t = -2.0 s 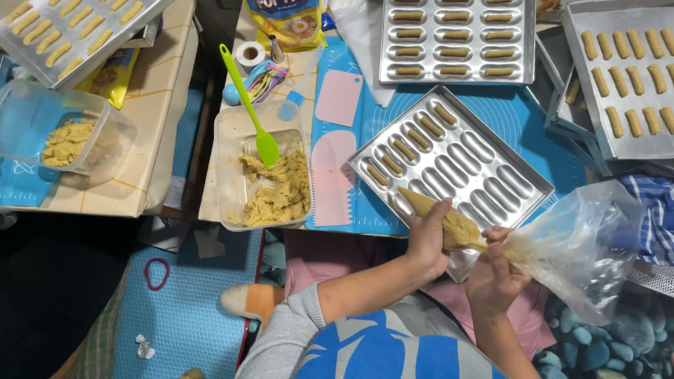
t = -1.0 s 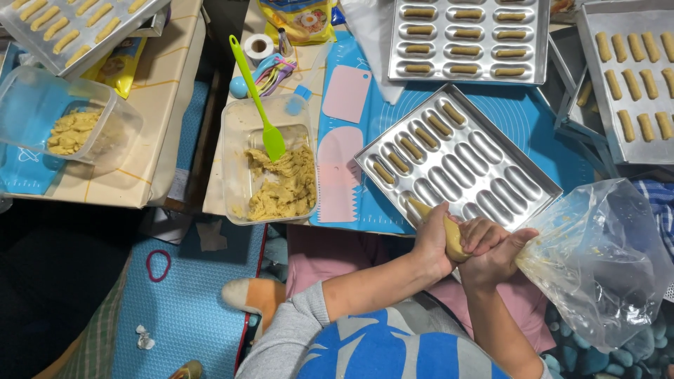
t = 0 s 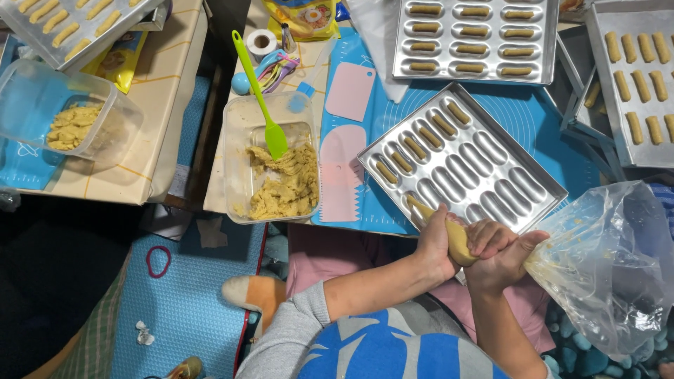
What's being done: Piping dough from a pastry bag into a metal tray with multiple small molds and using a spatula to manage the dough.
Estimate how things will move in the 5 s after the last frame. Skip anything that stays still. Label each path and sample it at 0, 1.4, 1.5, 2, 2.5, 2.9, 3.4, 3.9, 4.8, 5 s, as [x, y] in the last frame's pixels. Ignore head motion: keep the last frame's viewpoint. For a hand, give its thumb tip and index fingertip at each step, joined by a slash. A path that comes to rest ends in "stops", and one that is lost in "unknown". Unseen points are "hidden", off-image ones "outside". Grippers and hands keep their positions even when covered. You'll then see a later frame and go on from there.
clear pastry bag of dough: [511, 255] [528, 264] [527, 263] [526, 260] [525, 259] [524, 259] [527, 259] [527, 258] [543, 272] [544, 274]
green silicone spatula: [260, 98] [260, 98] [260, 98] [260, 98] [260, 98] [260, 98] [264, 95] [412, 177] [438, 189] [445, 195]
left hand: [439, 204]/[445, 222] [459, 218]/[458, 229] [457, 218]/[457, 230] [457, 217]/[455, 230] [446, 224]/[473, 245] [230, 121]/[241, 112] [256, 63]/[259, 51] [414, 170]/[414, 143] [449, 188]/[453, 163] [456, 198]/[462, 173]
right hand: [550, 242]/[486, 259] [573, 261]/[513, 278] [574, 261]/[512, 279] [570, 255]/[511, 275] [571, 252]/[511, 271] [571, 249]/[515, 272] [574, 247]/[517, 270] [574, 249]/[516, 269] [604, 274]/[540, 289] [606, 276]/[540, 289]

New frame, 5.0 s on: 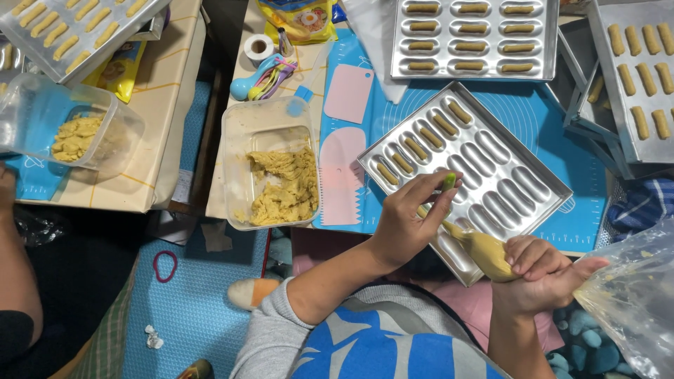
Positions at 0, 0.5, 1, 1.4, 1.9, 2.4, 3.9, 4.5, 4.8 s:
clear pastry bag of dough: [544, 274] [544, 260] [514, 214] [536, 236] [536, 246] [534, 247] [518, 257] [525, 251] [493, 237]
green silicone spatula: [441, 196] [395, 178] [235, 160] [234, 135] [224, 114] [243, 97] stops
left hand: [452, 199]/[457, 173] [400, 183]/[394, 159] [211, 155]/[195, 142] [216, 127]/[206, 116] [213, 104]/[210, 96] [238, 91]/[241, 81] [465, 249]/[466, 230] [476, 198]/[468, 199] [467, 176]/[448, 174]
right hand: [608, 275]/[541, 289] [606, 263]/[538, 277] [543, 196]/[484, 225] [588, 221]/[526, 251] [589, 232]/[527, 263] [587, 234]/[525, 264] [523, 237]/[511, 211] [560, 250]/[500, 254] [463, 226]/[482, 224]

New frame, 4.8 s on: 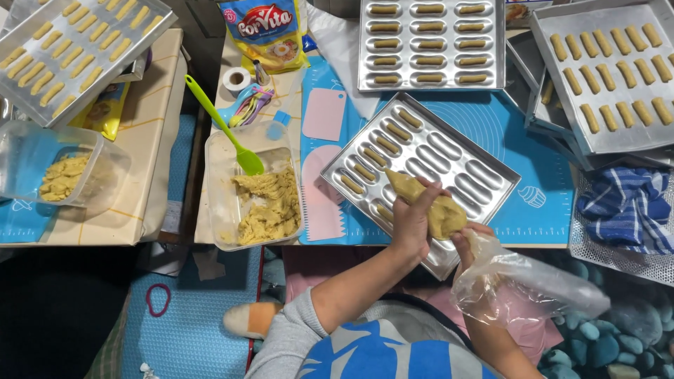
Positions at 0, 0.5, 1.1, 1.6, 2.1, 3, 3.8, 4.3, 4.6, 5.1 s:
clear pastry bag of dough: [474, 240] [473, 237] [504, 243] [492, 224] [490, 219] [496, 222] [502, 231] [508, 237] stops
left hand: [441, 184]/[425, 184] [466, 200]/[445, 195] [451, 206]/[445, 208] [428, 189]/[435, 206] [428, 188]/[430, 203] [422, 192]/[430, 209] [424, 199]/[431, 214] [430, 206]/[438, 214] [431, 208]/[443, 214] [436, 203]/[446, 214]
right hand: [446, 232]/[464, 229] [461, 232]/[466, 229] [526, 228]/[479, 252] [518, 207]/[476, 240] [516, 199]/[473, 232] [524, 204]/[479, 236] [534, 214]/[486, 246] [541, 222]/[498, 254] stops

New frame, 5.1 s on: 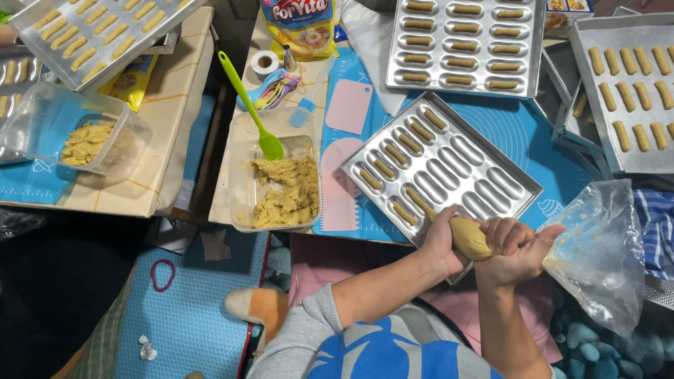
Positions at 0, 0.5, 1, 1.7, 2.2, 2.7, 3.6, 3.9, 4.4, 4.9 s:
clear pastry bag of dough: [524, 246] [525, 245] [526, 245] [529, 246] [554, 260] [558, 266] [534, 234] [542, 239] [550, 242] [558, 244]
green silicone spatula: [251, 108] [251, 108] [257, 110] [424, 182] [427, 185] [435, 184] [225, 161] [231, 144] [243, 133] [242, 133]
left hand: [453, 206]/[462, 217] [291, 133]/[313, 124] [248, 84]/[251, 73] [424, 171]/[422, 148] [430, 177]/[432, 152] [439, 181]/[444, 155] [205, 160]/[176, 148] [213, 133]/[195, 116] [222, 112]/[170, 92] [467, 249]/[473, 245]
right hand: [567, 236]/[516, 262] [569, 238]/[518, 260] [569, 236]/[516, 260] [569, 237]/[516, 261] [601, 255]/[545, 277] [615, 262]/[554, 283] [578, 221]/[525, 249] [590, 231]/[533, 256] [605, 235]/[548, 259] [610, 240]/[552, 265]

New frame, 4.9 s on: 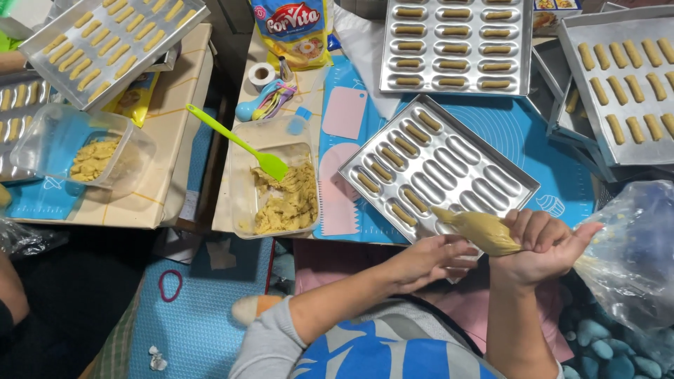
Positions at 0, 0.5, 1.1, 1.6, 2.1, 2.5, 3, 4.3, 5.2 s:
clear pastry bag of dough: [553, 240] [497, 231] [493, 221] [502, 229] [484, 236] [518, 228] [531, 210] [524, 204] [532, 216]
left hand: [464, 248]/[471, 245] [456, 182]/[455, 182] [486, 199]/[466, 196] [452, 179]/[442, 180] [463, 194]/[450, 195] [455, 182]/[452, 191] [459, 175]/[468, 193] [444, 186]/[450, 194] [451, 193]/[458, 203]
right hand: [604, 235]/[549, 261] [473, 235]/[479, 230] [461, 235]/[463, 218] [468, 230]/[480, 223] [452, 246]/[458, 231] [504, 218]/[509, 219] [537, 194]/[487, 212] [527, 189]/[483, 214] [547, 204]/[496, 227]

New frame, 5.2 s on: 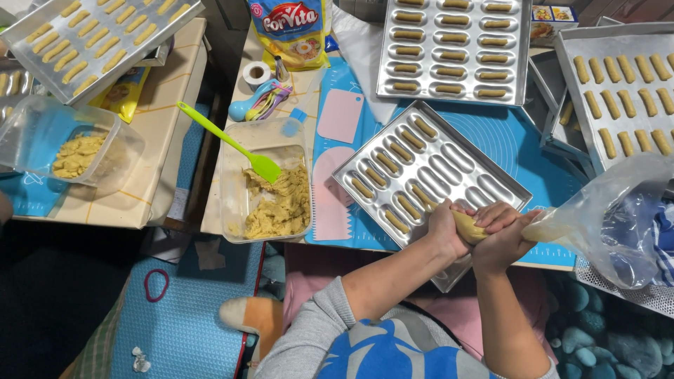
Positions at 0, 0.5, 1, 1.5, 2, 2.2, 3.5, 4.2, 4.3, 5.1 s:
clear pastry bag of dough: [527, 225] [529, 230] [528, 231] [529, 234] [525, 234] [526, 234] [551, 250] [554, 255] [554, 255] [549, 251]
green silicone spatula: [232, 142] [232, 142] [232, 142] [232, 142] [236, 144] [237, 140] [433, 178] [431, 169] [417, 158] [299, 156]
left hand: [446, 199]/[453, 210] [455, 204]/[455, 215] [457, 198]/[461, 211] [239, 172]/[259, 164] [205, 121]/[200, 104] [208, 116]/[206, 100] [438, 165]/[441, 142] [436, 159]/[439, 138] [423, 150]/[424, 128] [286, 153]/[278, 136]
right hand: [543, 214]/[492, 235] [546, 220]/[495, 238] [550, 219]/[497, 235] [555, 223]/[512, 241] [552, 223]/[511, 240] [553, 224]/[510, 241] [583, 245]/[527, 254] [589, 250]/[533, 259] [591, 251]/[534, 259] [582, 243]/[530, 253]

